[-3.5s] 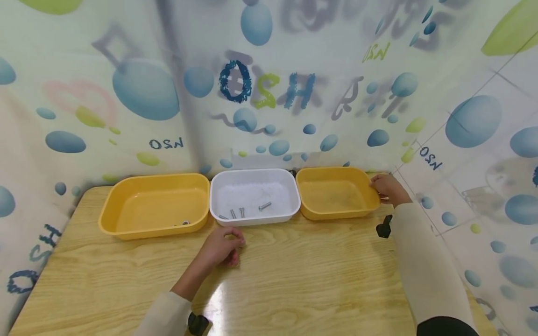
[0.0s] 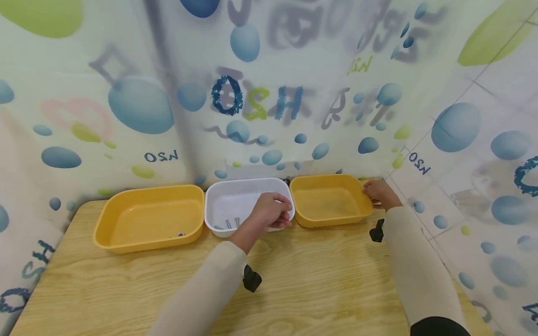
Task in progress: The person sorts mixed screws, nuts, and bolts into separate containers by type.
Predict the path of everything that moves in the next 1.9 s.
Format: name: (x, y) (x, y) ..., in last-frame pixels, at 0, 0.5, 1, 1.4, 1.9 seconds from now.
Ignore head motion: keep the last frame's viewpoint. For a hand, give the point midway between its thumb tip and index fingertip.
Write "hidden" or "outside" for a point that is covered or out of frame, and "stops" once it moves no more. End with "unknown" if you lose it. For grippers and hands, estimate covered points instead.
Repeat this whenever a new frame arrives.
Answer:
left hand: (286, 206) (295, 206) (305, 203) (304, 199) unknown

